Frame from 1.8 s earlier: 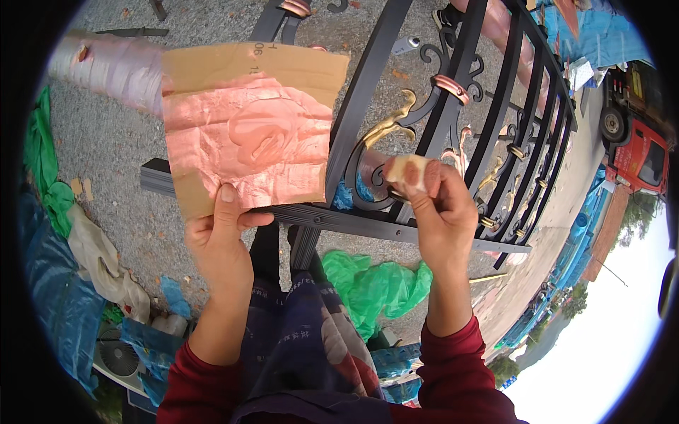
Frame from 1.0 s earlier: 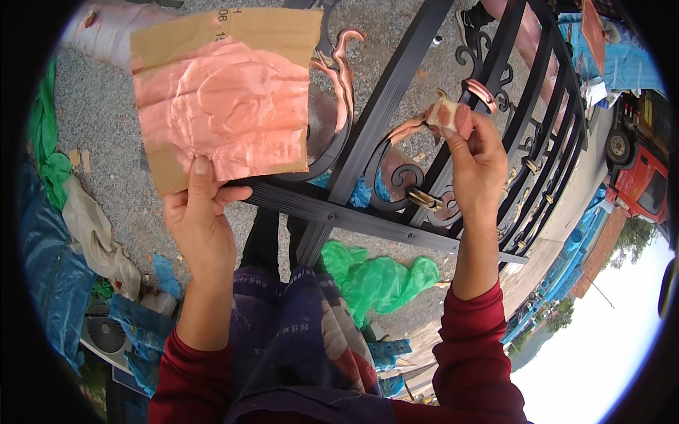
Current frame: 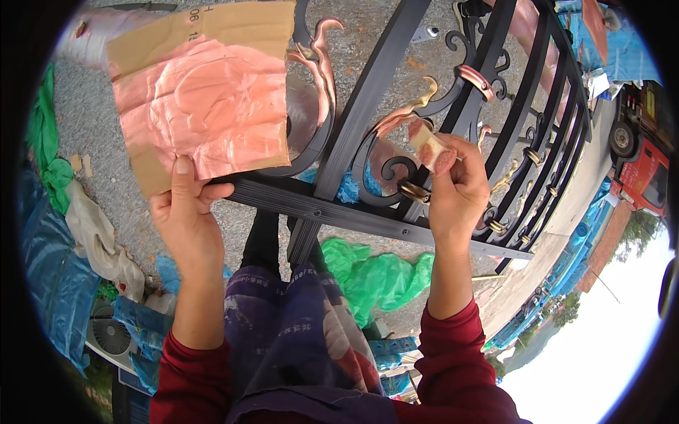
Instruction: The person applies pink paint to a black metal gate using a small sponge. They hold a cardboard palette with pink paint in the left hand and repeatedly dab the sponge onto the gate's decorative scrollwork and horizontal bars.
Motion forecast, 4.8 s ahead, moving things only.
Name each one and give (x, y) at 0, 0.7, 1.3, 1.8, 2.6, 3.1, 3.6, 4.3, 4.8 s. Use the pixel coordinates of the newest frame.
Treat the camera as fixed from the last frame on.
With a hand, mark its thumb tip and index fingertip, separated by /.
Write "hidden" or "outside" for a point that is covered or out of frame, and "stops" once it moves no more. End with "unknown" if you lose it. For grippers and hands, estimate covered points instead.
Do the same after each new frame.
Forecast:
small paint-stained sponge: (431, 146) (418, 156) (427, 149) (502, 141) (441, 93) (446, 83) (445, 58) (452, 67) (463, 82)
right hand: (429, 153)/(434, 140) (416, 158)/(430, 153) (420, 161)/(433, 158) (490, 147)/(499, 132) (447, 107)/(443, 86) (459, 96)/(452, 79) (456, 75)/(457, 60) (457, 82)/(463, 77) (462, 91)/(466, 83)

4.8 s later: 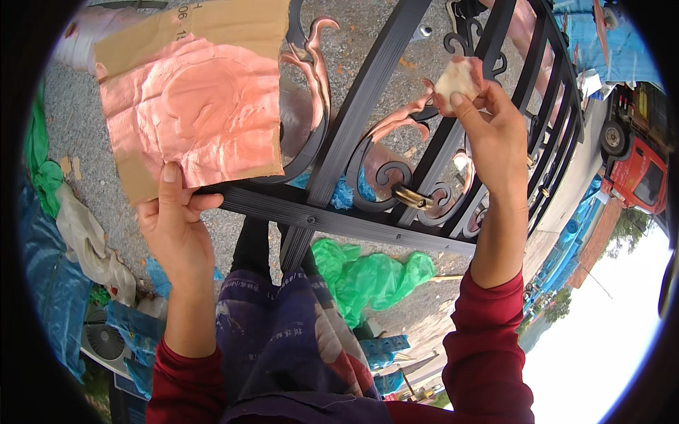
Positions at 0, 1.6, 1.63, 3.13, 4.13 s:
small paint-stained sponge: (458, 84) (400, 145) (399, 150) (423, 137) (460, 87)
right hand: (457, 93)/(461, 84) (396, 162)/(403, 154) (396, 165)/(402, 158) (414, 151)/(428, 135) (456, 111)/(460, 86)

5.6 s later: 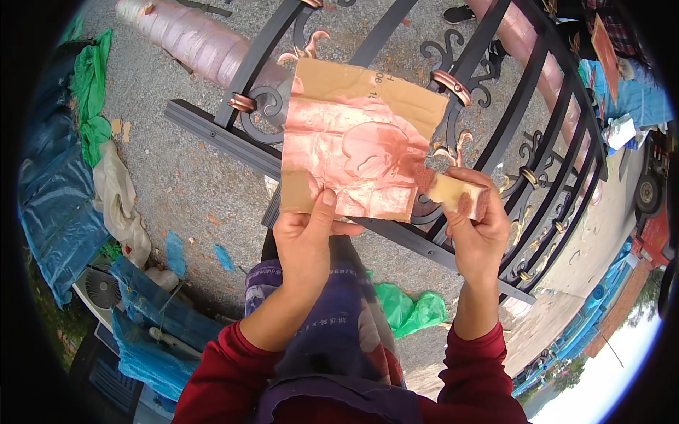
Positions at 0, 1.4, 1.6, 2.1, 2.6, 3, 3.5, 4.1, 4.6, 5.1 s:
cardboard palette with pink paint: (359, 142) (230, 198) (229, 207) (235, 209) (242, 203) (243, 200) (248, 200) (338, 199) (363, 206) (281, 212)
small paint-stained sponge: (456, 193) (389, 166) (413, 168) (385, 156) (394, 142) (393, 142) (403, 168) (420, 229) (400, 242) (407, 184)
left hand: (325, 191)/(334, 190) (223, 245)/(229, 235) (226, 251)/(230, 239) (233, 254)/(234, 240) (238, 251)/(242, 238) (238, 249)/(242, 236) (242, 248)/(246, 234) (326, 250)/(331, 240) (347, 253)/(356, 248) (273, 261)/(277, 248)
right hand: (447, 199)/(457, 173) (406, 180)/(400, 160) (417, 183)/(411, 162) (405, 177)/(397, 157) (404, 160)/(405, 145) (404, 164)/(403, 143) (414, 184)/(410, 163) (420, 230)/(415, 209) (412, 239)/(404, 227) (418, 196)/(416, 181)

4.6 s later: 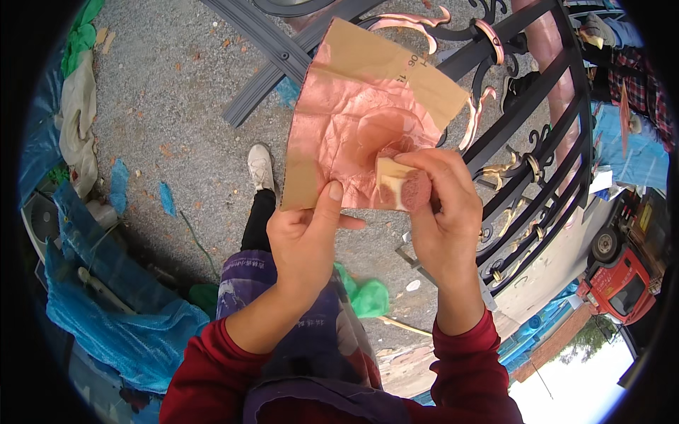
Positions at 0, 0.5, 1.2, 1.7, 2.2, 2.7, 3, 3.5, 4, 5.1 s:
cardboard palette with pink paint: (366, 122) (253, 108) (250, 105) (249, 102) (236, 101) (229, 100) (230, 95) (228, 101) stops
small paint-stained sponge: (402, 182) (421, 118) (447, 137) (443, 138) (442, 136) (458, 118) (440, 118) (451, 121) (423, 106) (452, 140)
left hand: (328, 180)/(340, 179) (222, 173)/(232, 158) (221, 167)/(230, 154) (218, 166)/(231, 155) (210, 166)/(223, 154) (202, 163)/(213, 149) (200, 161)/(211, 146) (201, 165)/(212, 151) (202, 168)/(213, 155) (200, 169)/(213, 164)
right hand: (418, 182)/(414, 161) (430, 137)/(433, 116) (446, 142)/(446, 131) (443, 147)/(444, 133) (439, 145)/(442, 129) (448, 131)/(452, 109) (439, 130)/(441, 107) (438, 139)/(444, 117) (426, 131)/(434, 112) (452, 151)/(458, 134)

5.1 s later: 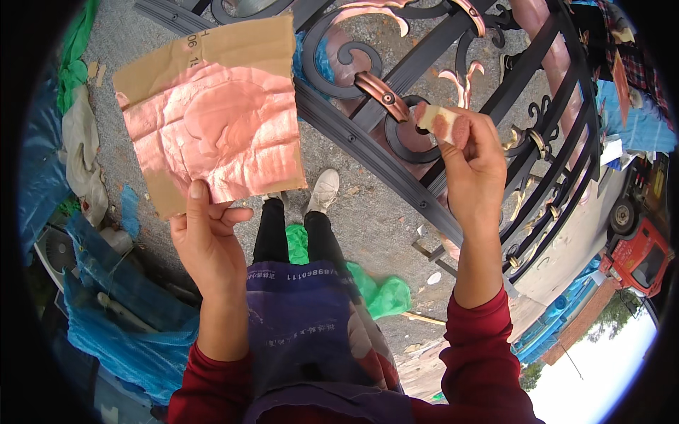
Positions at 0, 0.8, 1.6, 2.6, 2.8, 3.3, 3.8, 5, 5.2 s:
cardboard palette with pink paint: (212, 118) (262, 15) (495, 126) (375, 102) (369, 112) (366, 115) (366, 116) (372, 105) (372, 104)
small paint-stained sponge: (441, 123) (508, 231) (507, 182) (505, 164) (505, 156) (484, 167) (483, 181) (487, 173) (507, 156)
left hand: (191, 185)/(204, 179) (197, 118)/(219, 98) (469, 163)/(465, 163) (352, 166)/(360, 149) (346, 173)/(355, 158) (340, 176)/(353, 165) (338, 176)/(350, 162) (341, 165)/(362, 158) (342, 164)/(363, 159)
right hand: (443, 134)/(447, 116) (507, 243)/(502, 230) (501, 189)/(517, 172) (504, 171)/(506, 160) (508, 161)/(510, 152) (492, 165)/(491, 156) (490, 194)/(491, 170) (492, 173)/(494, 160) (505, 162)/(506, 153)

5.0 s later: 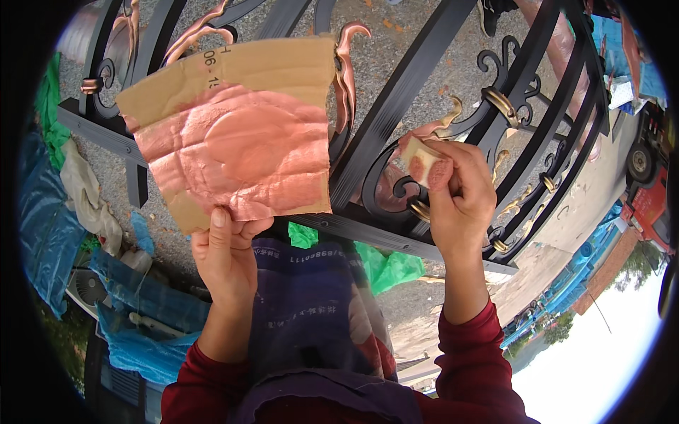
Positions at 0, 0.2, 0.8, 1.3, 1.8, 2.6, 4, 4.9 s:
cardboard palette with pink paint: (234, 132) (233, 132) (231, 135) (235, 135) (238, 143) (239, 182) (230, 191) (233, 190)
small paint-stained sponge: (425, 163) (455, 135) (478, 103) (461, 97) (478, 89) (473, 116) (491, 131) (437, 152)
left hand: (213, 211)/(234, 196) (212, 212)/(235, 197) (211, 218)/(224, 192) (213, 218)/(225, 193) (217, 227)/(229, 202) (240, 260)/(251, 235) (227, 265)/(234, 239) (230, 267)/(237, 242)
right hand: (433, 161)/(434, 144) (452, 144)/(453, 130) (486, 119)/(482, 100) (482, 103)/(479, 84) (480, 112)/(484, 99) (481, 126)/(466, 107) (507, 134)/(483, 114) (464, 150)/(443, 133)

